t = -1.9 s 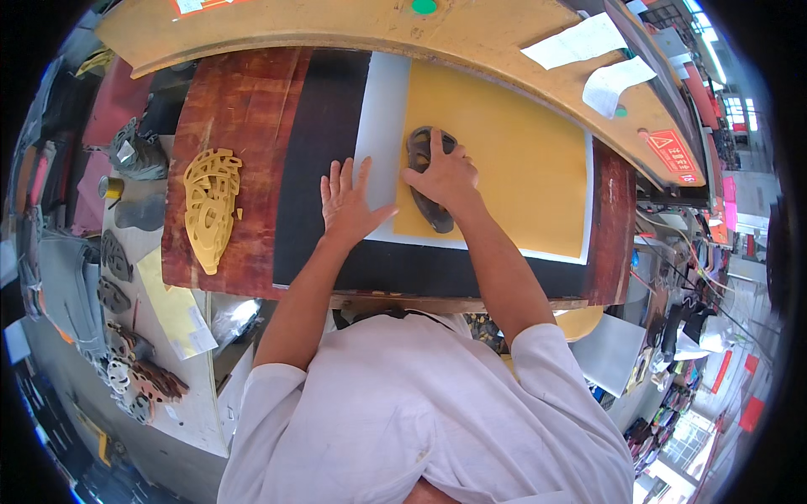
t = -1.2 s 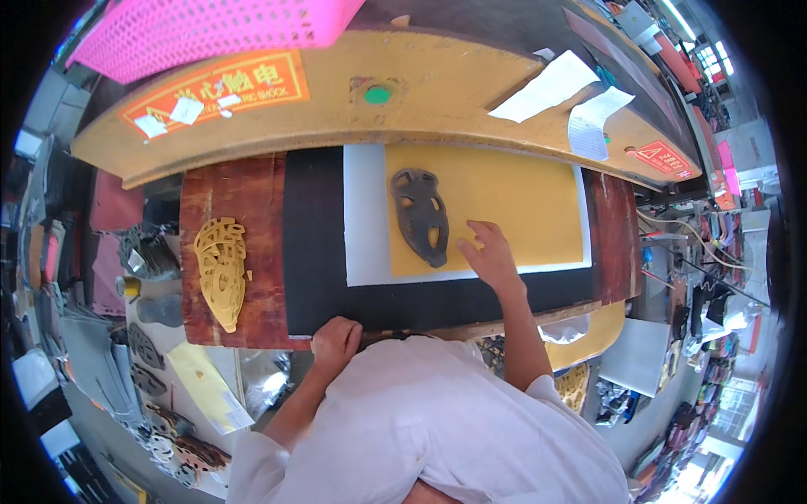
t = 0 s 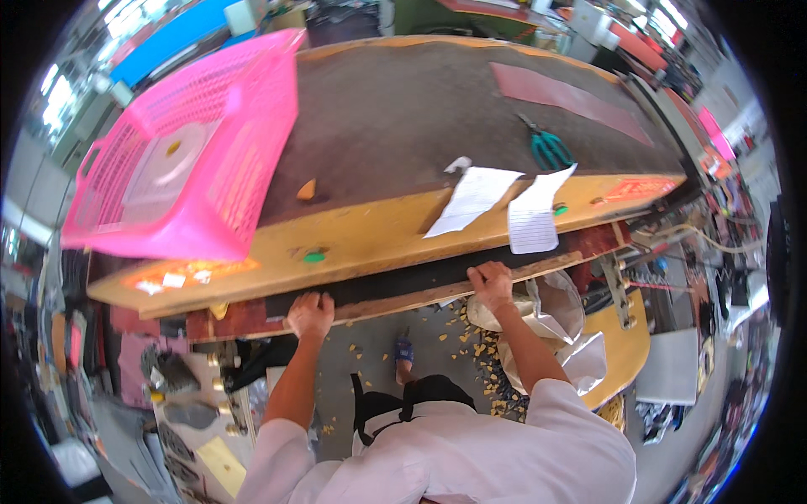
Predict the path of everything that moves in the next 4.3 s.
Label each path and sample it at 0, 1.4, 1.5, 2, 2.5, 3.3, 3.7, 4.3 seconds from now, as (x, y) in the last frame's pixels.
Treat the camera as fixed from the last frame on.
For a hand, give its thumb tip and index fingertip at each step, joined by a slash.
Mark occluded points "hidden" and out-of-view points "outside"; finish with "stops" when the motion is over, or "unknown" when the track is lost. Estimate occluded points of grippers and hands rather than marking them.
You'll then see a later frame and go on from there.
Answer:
dark metal cutting die: hidden (434, 366) (433, 372) (434, 369) (458, 369) (449, 365) stops
yellow lattice cut-out pieces: hidden (423, 370) (423, 372) (315, 442) (291, 438) (354, 465) (362, 459) (377, 454)
red wooden sliding table with black mat: (403, 275) (405, 337) stops
left hand: (326, 294)/(319, 305) (450, 403)/(425, 377) (427, 408)/(421, 386) (319, 463)/(322, 456) (295, 454)/(293, 451) (344, 490)/(346, 484) (352, 486)/(352, 477) (367, 472)/(368, 466)
right hand: (473, 270)/(478, 276) (434, 374)/(426, 350) (437, 377)/(429, 353) (442, 368)/(426, 354) (463, 370)/(450, 353) (390, 429)/(387, 402) (393, 424)/(378, 415) (408, 423)/(394, 417)

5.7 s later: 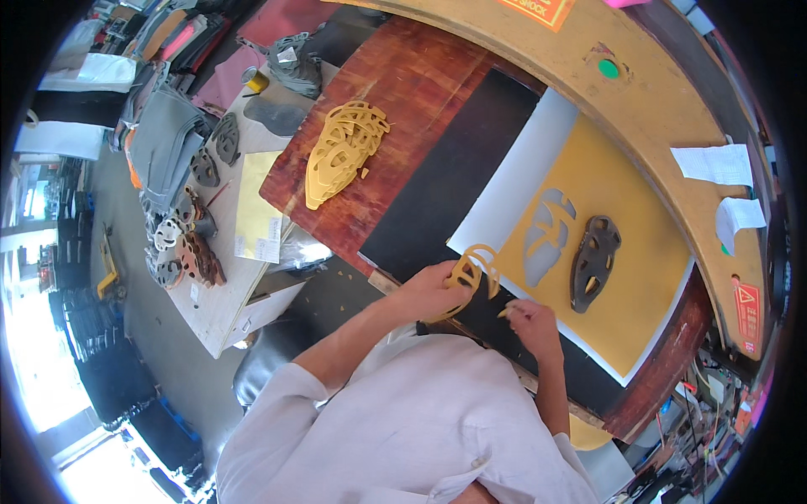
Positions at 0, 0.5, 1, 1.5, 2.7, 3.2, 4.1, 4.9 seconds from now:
yellow lattice cut-out pieces: (465, 282) (467, 296) (391, 216) (413, 149) (407, 146) (463, 310) (482, 208) (487, 249)
left hand: (472, 287)/(474, 280) (460, 287)/(465, 283) (383, 175)/(378, 180) (386, 121)/(389, 122) (386, 117)/(394, 121) (464, 288)/(468, 288) (501, 252)/(517, 237) (511, 270)/(519, 254)
right hand: (513, 302)/(512, 297) (497, 292)/(491, 288) (393, 113)/(383, 103) (383, 104)/(381, 109) (413, 81)/(416, 78) (484, 280)/(479, 279) (568, 336)/(579, 326) (577, 280)/(606, 264)

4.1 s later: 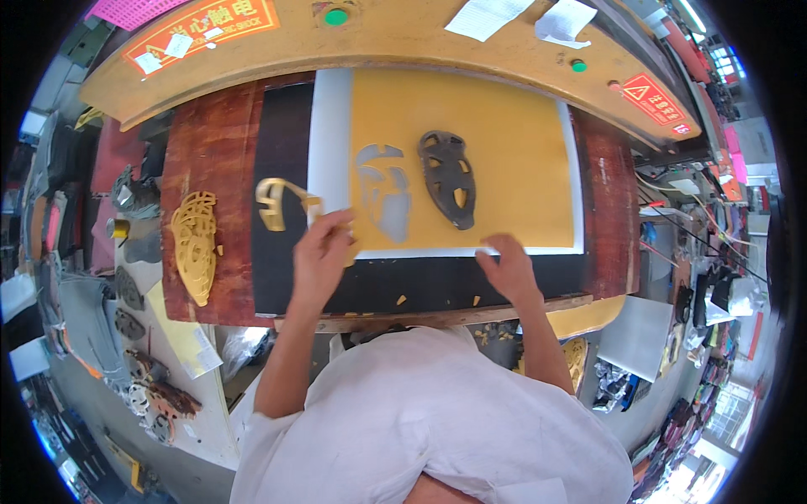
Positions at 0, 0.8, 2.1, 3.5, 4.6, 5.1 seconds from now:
dark metal cutting die: (448, 178) (446, 174) (433, 105) (436, 99) (485, 176) (492, 184)
yellow lattice cut-out pieces: (303, 214) (339, 241) (304, 181) (336, 140) (352, 189) (367, 263)
red wooden sliding table with black mat: (410, 195) (410, 195) (419, 166) (406, 199) stops
left hand: (345, 236)/(349, 213) (371, 242)/(372, 223) (322, 201)/(315, 197) (356, 136)/(346, 125) (356, 205)/(361, 193) (354, 274)/(359, 266)
right hand: (480, 255)/(485, 240) (445, 205)/(463, 170) (526, 152)/(529, 149) (447, 132)/(457, 108) (489, 172)/(476, 152) (483, 196)/(483, 164)

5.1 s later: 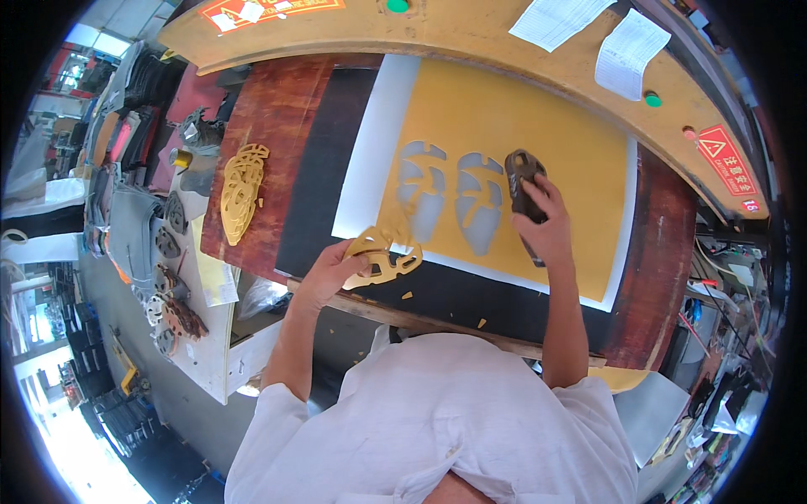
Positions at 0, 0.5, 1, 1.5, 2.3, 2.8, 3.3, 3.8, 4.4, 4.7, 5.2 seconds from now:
dark metal cutting die: (530, 204) (531, 231) (531, 231) (531, 231) (531, 231) (527, 217) (628, 316) (641, 329) (656, 322) (658, 274) (652, 278)
yellow lattice cut-out pieces: (383, 248) (390, 247) (385, 250) (383, 249) (379, 248) (341, 180) (470, 200) (468, 188) (465, 193) (463, 195) (447, 188)
left hand: (367, 254)/(377, 249) (376, 251)/(383, 262) (367, 257)/(378, 265) (364, 255)/(375, 263) (355, 254)/(365, 259) (367, 198)/(363, 182) (432, 206)/(438, 181) (431, 204)/(440, 179) (429, 207)/(434, 183) (428, 206)/(433, 182) (405, 192)/(411, 177)
right hand: (519, 215)/(527, 182) (429, 212)/(436, 196) (432, 231)/(431, 219) (419, 229)/(417, 220) (418, 224)/(426, 219) (519, 237)/(536, 216) (636, 311)/(632, 299) (644, 347)/(636, 321) (665, 335)/(655, 325) (647, 290)/(657, 291) (646, 268)/(661, 265)

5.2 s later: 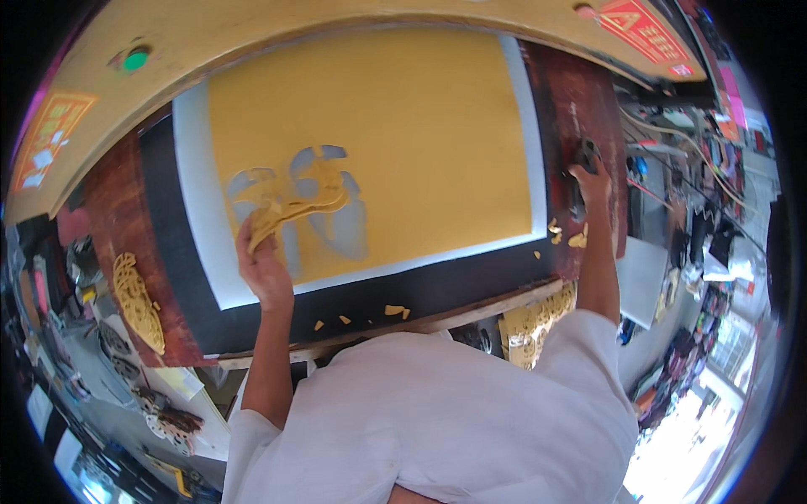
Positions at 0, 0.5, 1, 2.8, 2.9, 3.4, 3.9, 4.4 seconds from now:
dark metal cutting die: (584, 176) (386, 161) (378, 78) (384, 123) (385, 128) (455, 164) (452, 162) (436, 190)
yellow lattice cut-out pieces: (296, 205) (206, 308) (208, 236) (311, 145) (317, 150) (401, 151) (287, 263) (291, 270)
left hand: (256, 238)/(255, 218) (223, 322)/(227, 309) (225, 257)/(220, 247) (351, 160)/(340, 139) (357, 172)/(348, 151) (458, 196)/(440, 158) (297, 304)/(297, 289) (293, 294)/(303, 298)
right hand: (572, 168)/(589, 156) (383, 192)/(384, 161) (389, 106)/(400, 80) (382, 160)/(382, 119) (388, 167)/(387, 127) (467, 157)/(442, 133) (470, 154)/(446, 137) (314, 242)/(299, 224)

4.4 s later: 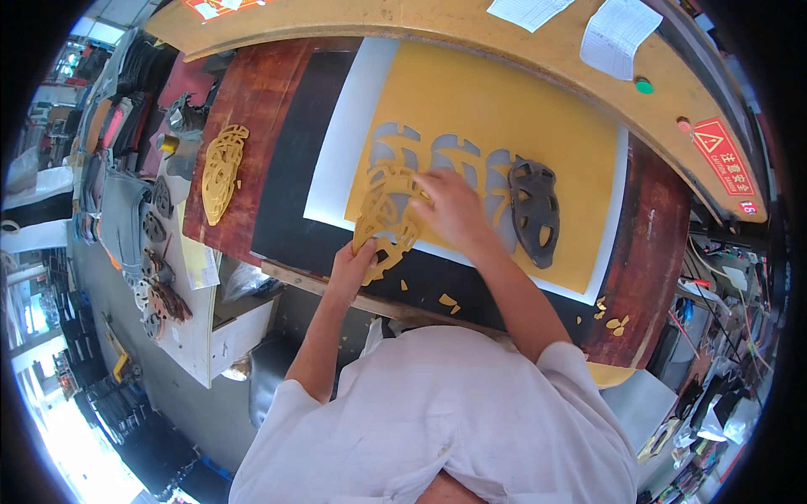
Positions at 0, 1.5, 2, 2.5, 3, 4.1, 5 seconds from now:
dark metal cutting die: (535, 212) (535, 212) (535, 212) (535, 212) (553, 202) hidden (577, 115)
yellow lattice cut-out pieces: (386, 217) (386, 226) (390, 220) (370, 240) (388, 155) (374, 81) (372, 101)
red wooden sliding table with black mat: (441, 186) (441, 186) (441, 186) (441, 186) (441, 186) (441, 186) (498, 139)
left hand: (372, 240)/(377, 249) (372, 240)/(378, 248) (365, 237)/(374, 245) (356, 239)/(369, 244) (404, 188)/(401, 177) (383, 95)/(375, 95) (376, 117)/(374, 116)
right hand: (422, 203)/(419, 182) (457, 209)/(456, 200) (427, 232)/(437, 208) (478, 288)/(479, 273) (538, 230)/(553, 209) (599, 112)/(621, 100) (571, 192)/(574, 194)

